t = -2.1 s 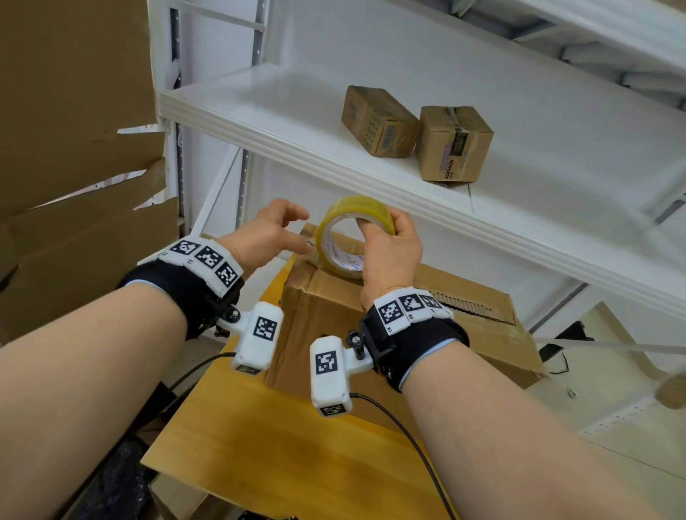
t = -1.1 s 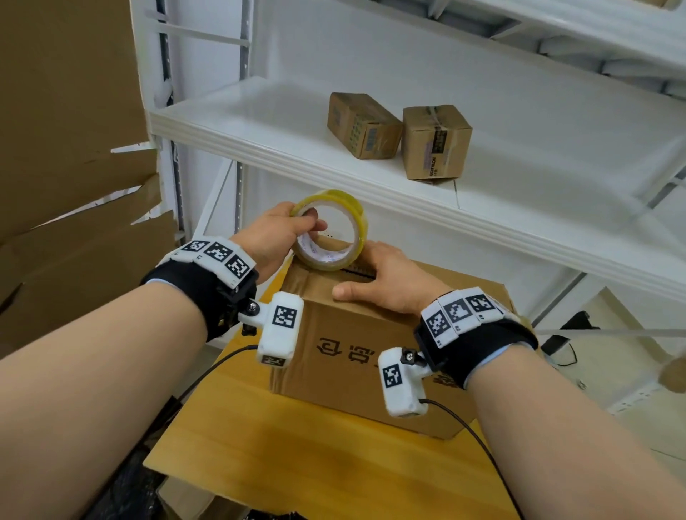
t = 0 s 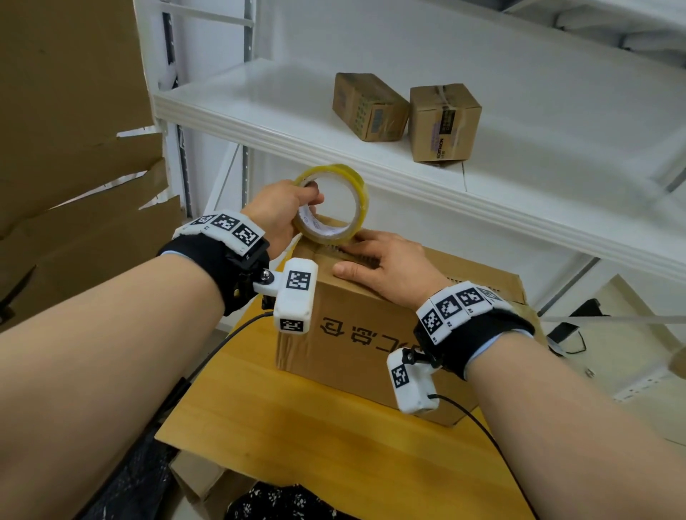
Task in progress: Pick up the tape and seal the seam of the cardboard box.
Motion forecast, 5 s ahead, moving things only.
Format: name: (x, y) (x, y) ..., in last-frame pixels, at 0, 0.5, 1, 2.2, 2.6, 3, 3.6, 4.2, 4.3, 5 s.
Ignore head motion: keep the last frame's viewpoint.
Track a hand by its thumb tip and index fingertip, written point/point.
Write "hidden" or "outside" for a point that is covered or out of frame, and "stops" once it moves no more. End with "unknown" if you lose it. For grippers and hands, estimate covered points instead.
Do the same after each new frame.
roll of yellowish clear tape: (331, 204) (338, 207) (340, 210) (344, 206) (345, 206) (362, 201) (371, 200) (373, 195) (372, 195) (356, 183)
left hand: (318, 189)/(319, 195) (325, 194)/(321, 198) (330, 261)/(315, 208) (327, 254)/(327, 222) (328, 256)/(323, 221) (329, 253)/(318, 219) (327, 255)/(317, 219) (334, 251)/(329, 217) (336, 252)/(331, 223) (331, 255)/(323, 210)
right hand: (333, 265)/(339, 248) (343, 233)/(352, 228) (354, 220)/(354, 229) (359, 210)/(357, 216) (361, 211)/(360, 216) (384, 199)/(382, 211) (398, 188)/(385, 198) (400, 186)/(386, 195) (400, 186)/(386, 194) (382, 174)/(371, 180)

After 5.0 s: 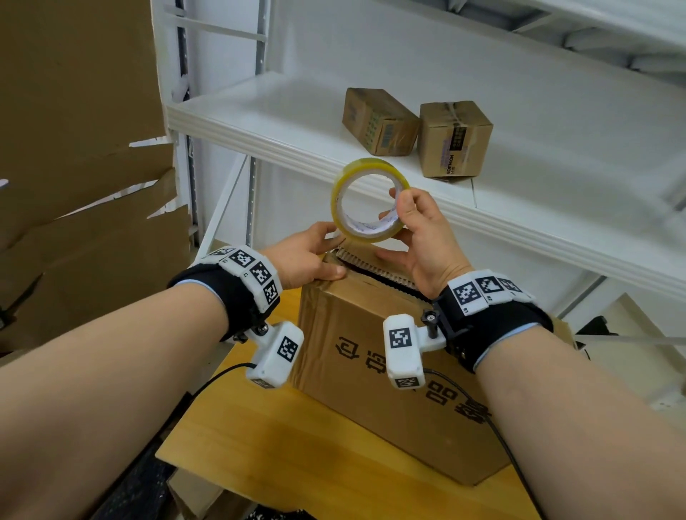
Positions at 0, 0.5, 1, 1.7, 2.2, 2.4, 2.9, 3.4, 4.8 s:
roll of yellowish clear tape: (370, 201) (388, 214) (392, 220) (396, 229) (398, 232) (399, 233) (403, 236) (401, 245) (405, 249)
large cardboard box with black lettering: (405, 357) (411, 359) (412, 359) (413, 361) (414, 363) (415, 363) (417, 364) (420, 365) (423, 366)
left hand: (342, 272)/(334, 226) (350, 269)/(344, 229) (353, 275)/(354, 241) (357, 274)/(354, 242) (354, 279)/(352, 235) (355, 279)/(354, 234) (358, 271)/(362, 242) (383, 288)/(364, 247) (388, 316)/(351, 225)
right hand: (396, 192)/(385, 198) (415, 204)/(400, 211) (419, 206)/(406, 213) (425, 213)/(411, 220) (427, 218)/(412, 228) (428, 220)/(414, 230) (431, 226)/(421, 232) (427, 231)/(421, 242) (417, 257)/(417, 258)

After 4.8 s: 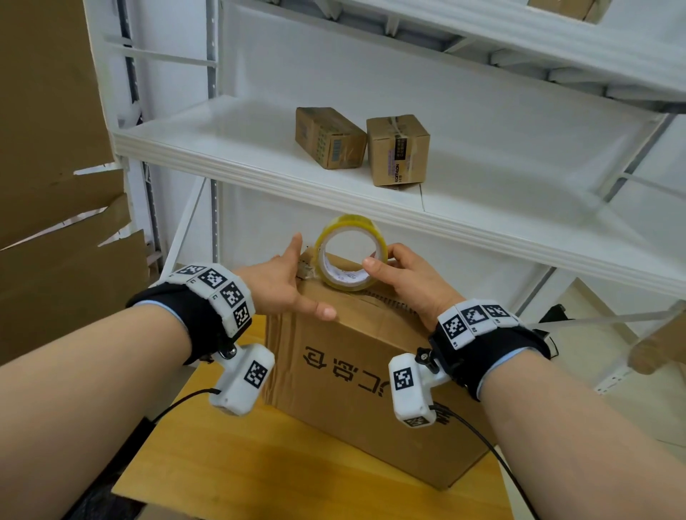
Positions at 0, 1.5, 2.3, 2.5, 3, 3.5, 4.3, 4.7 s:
roll of yellowish clear tape: (350, 253) (337, 230) (338, 238) (340, 240) (359, 252) (366, 258) (367, 267) (380, 273)
large cardboard box with black lettering: (375, 362) (356, 355) (358, 360) stops
left hand: (336, 317)/(300, 235) (285, 260)/(274, 233) (307, 263)/(313, 244) (307, 263)/(315, 248) (307, 263)/(319, 245) (312, 267)/(330, 252) (333, 279)/(335, 259) (337, 283)/(333, 256)
right hand: (360, 259)/(364, 261) (340, 234)/(353, 236) (332, 255)/(354, 248) (345, 256)/(360, 250) (366, 260)/(379, 261) (369, 261)/(377, 262) (367, 264)/(370, 265) (384, 264)/(386, 267)

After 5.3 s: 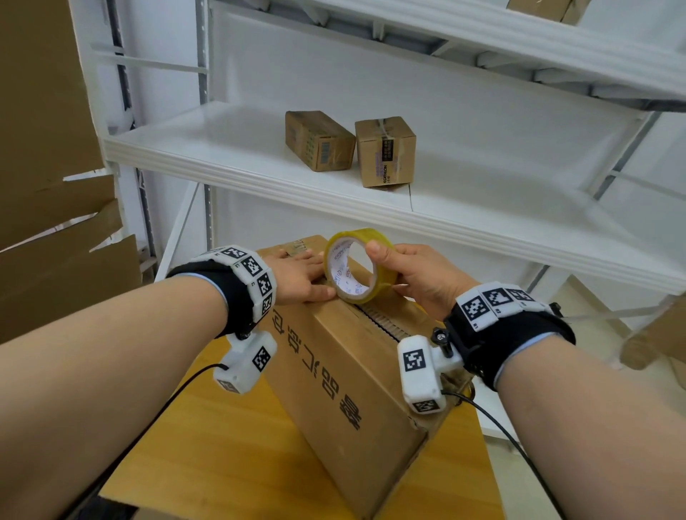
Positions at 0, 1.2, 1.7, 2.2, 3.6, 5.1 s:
roll of yellowish clear tape: (359, 266) (377, 288) (370, 290) (369, 290) (372, 290) (343, 270)
large cardboard box with black lettering: (348, 360) (347, 365) (346, 366) (345, 368) (342, 358) (326, 338)
left hand: (335, 289)/(335, 262) (342, 308)/(331, 263) (342, 306)/(344, 279) (341, 304)/(340, 278) (329, 313)/(329, 273) (311, 281)/(319, 268)
right hand: (367, 246)/(379, 267) (375, 245)/(364, 267) (378, 263)/(368, 280) (393, 322)/(383, 297) (400, 278)/(381, 296) (353, 267)/(354, 291)

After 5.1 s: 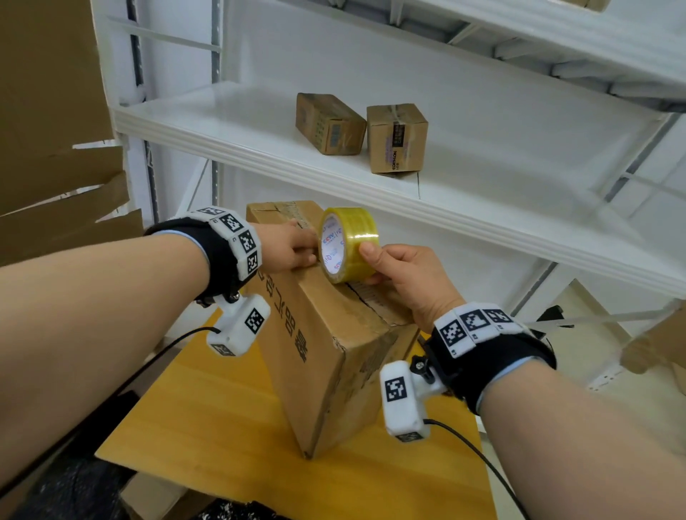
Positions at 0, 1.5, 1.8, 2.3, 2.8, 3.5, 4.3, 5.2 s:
roll of yellowish clear tape: (348, 246) (355, 256) (372, 267) (374, 265) (373, 267) (384, 277) (385, 281) (431, 335)
large cardboard box with black lettering: (327, 317) (320, 316) (320, 318) (322, 318) (322, 318) (325, 322) (324, 328) (323, 334)
left hand: (315, 258)/(323, 247) (339, 299)/(339, 256) (339, 298)/(335, 254) (342, 297)/(337, 244) (342, 301)/(347, 269) (344, 303)/(353, 264) (357, 352)/(361, 275) (356, 354)/(354, 274)
right hand: (358, 241)/(358, 269) (379, 226)/(362, 271) (400, 219)/(372, 250) (413, 219)/(382, 261) (408, 212)/(398, 263) (424, 220)/(391, 258) (398, 238)/(381, 269) (424, 263)/(428, 297)

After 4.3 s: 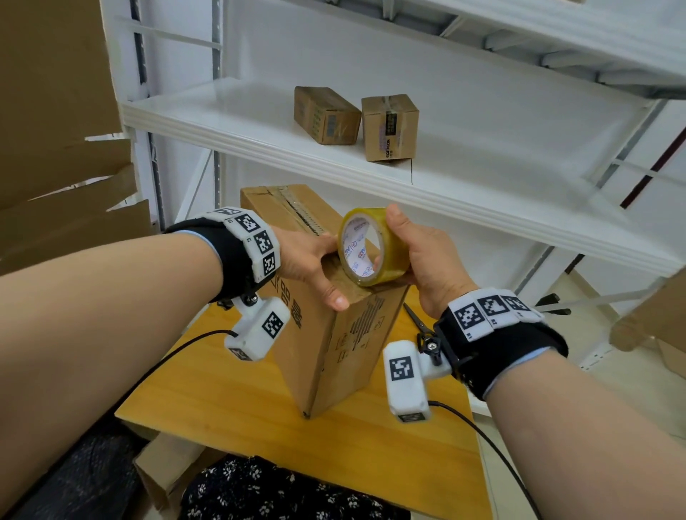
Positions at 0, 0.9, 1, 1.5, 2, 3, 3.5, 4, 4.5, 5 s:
roll of yellowish clear tape: (373, 247) (414, 291) (413, 295) (429, 341) (404, 360) (389, 352) (345, 339) (343, 338) (343, 335) (337, 364)
large cardboard box with black lettering: (319, 292) (319, 297) (318, 298) (321, 299) (323, 298) (315, 298) (307, 284) stops
left hand: (348, 307)/(353, 247) (347, 308)/(347, 246) (346, 310)/(347, 247) (351, 311)/(347, 248) (353, 311)/(351, 243) (382, 317)/(359, 252) (321, 290)/(339, 238) (349, 279)/(344, 239) (356, 284)/(346, 243) (358, 289)/(354, 238)
right hand: (383, 205)/(370, 237) (406, 226)/(411, 258) (406, 230)/(406, 260) (400, 278)/(409, 309) (390, 310)/(394, 330) (370, 297)/(377, 328) (335, 298)/(339, 311) (350, 301)/(338, 322) (343, 297)/(334, 314) (332, 315)/(337, 343)

